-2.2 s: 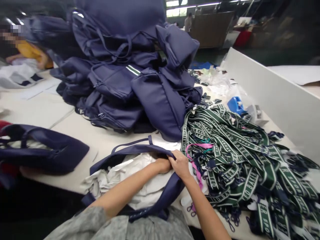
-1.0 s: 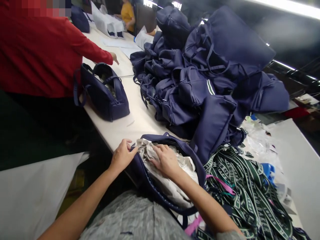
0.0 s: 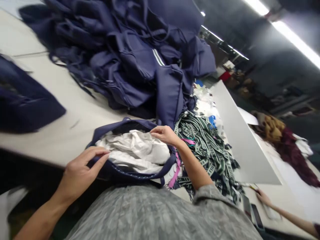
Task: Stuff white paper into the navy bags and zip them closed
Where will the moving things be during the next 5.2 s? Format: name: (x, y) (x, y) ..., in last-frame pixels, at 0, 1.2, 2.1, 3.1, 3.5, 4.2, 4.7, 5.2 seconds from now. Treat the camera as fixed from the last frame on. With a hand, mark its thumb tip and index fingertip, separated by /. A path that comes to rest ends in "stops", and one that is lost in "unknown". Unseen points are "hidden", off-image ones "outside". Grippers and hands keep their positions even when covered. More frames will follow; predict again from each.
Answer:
navy zippered bag: (134, 155) (134, 153) (137, 151) (139, 151) (142, 152) (147, 150) (136, 151) (135, 150)
crumpled white stuffing paper: (135, 151) (142, 147) (167, 150) stops
left hand: (110, 157)/(110, 153) (163, 154)/(168, 149) (179, 145)/(177, 147) (173, 146)/(173, 145) (176, 143)/(176, 144) (153, 135)/(149, 135) (155, 144)/(157, 143) (99, 154)/(88, 166)
right hand: (153, 136)/(150, 136) (174, 151)/(178, 155) (178, 146)/(177, 151) (177, 148)/(175, 153) (178, 143)/(176, 149) (180, 135)/(178, 142) (177, 146)/(177, 148) (124, 133)/(127, 121)

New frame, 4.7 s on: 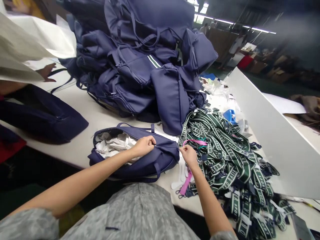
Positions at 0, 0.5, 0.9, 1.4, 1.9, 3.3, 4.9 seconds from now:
navy zippered bag: (136, 155) (134, 155) (134, 165) (146, 156) (141, 155) (137, 160) (142, 154)
crumpled white stuffing paper: (116, 147) (116, 147) (109, 168) (127, 172) (128, 175) (121, 146) (143, 148)
left hand: (153, 147)/(156, 146) (99, 159)/(93, 170) (106, 162)/(102, 164) (119, 161)/(119, 161) (121, 167)/(123, 162) (123, 142)/(122, 140) (129, 156)/(132, 152)
right hand: (181, 148)/(181, 150) (123, 139)/(125, 127) (128, 148)/(121, 147) (146, 164)/(133, 159) (147, 166)/(144, 170) (116, 147)/(123, 148) (187, 140)/(188, 140)

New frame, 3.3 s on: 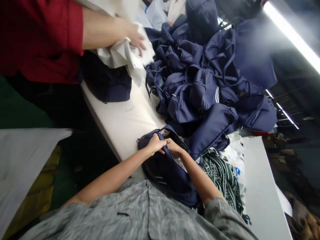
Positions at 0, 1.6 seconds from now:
navy zippered bag: (169, 168) (179, 168)
crumpled white stuffing paper: (173, 152) (200, 174)
left hand: (166, 144)/(164, 141) (169, 163)/(170, 160)
right hand: (158, 144)/(158, 147) (215, 181)/(214, 182)

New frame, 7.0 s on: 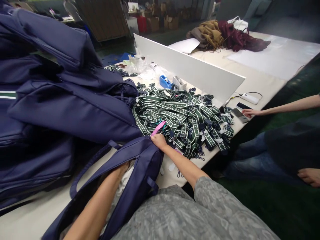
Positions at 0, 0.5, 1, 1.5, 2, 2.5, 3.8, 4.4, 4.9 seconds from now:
navy zippered bag: (118, 193) (117, 195) (120, 195) (104, 201) (98, 216) (105, 206) (102, 215) (108, 215) (119, 203)
right hand: (151, 136)/(153, 141) (147, 136)/(151, 141) (149, 134)/(152, 138) (127, 166)/(129, 160) (129, 170)/(131, 166) (134, 150)/(129, 146) (119, 168)/(131, 162) (122, 171)/(134, 164) (139, 164)/(147, 161)

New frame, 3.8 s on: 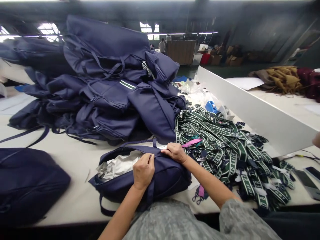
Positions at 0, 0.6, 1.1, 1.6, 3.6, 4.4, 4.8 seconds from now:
left hand: (153, 156)/(154, 159) (122, 163)/(122, 167) (95, 169)/(95, 173) unknown
right hand: (162, 151)/(168, 153) (163, 155)/(169, 156) (173, 159)/(178, 161) (169, 156)/(170, 154) (152, 170)/(144, 161) (154, 165)/(150, 158) (135, 157)/(138, 152)

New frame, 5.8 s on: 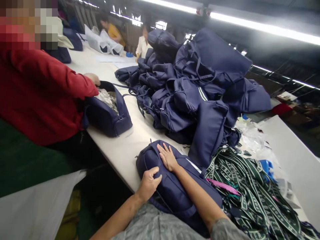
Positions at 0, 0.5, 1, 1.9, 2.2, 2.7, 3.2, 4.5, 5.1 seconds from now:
navy zippered bag: (175, 187) (172, 186) (176, 180) (177, 176) (177, 177) (185, 189) (184, 181) (181, 177) (179, 177)
left hand: (164, 173)/(157, 178) (156, 182)/(148, 187) (151, 166)/(155, 158) (149, 161)/(155, 155) (149, 159)/(152, 158) (149, 160)/(151, 158) (155, 156)/(156, 155) (146, 159)/(145, 160) (143, 167)/(141, 168)
right hand: (160, 153)/(157, 145) (156, 157)/(153, 150) (156, 159)/(151, 157) (161, 155)/(162, 149) (163, 156)/(165, 157) (169, 147)/(172, 152) (172, 147)/(174, 149) (160, 183)/(168, 181) (166, 183)/(172, 184)

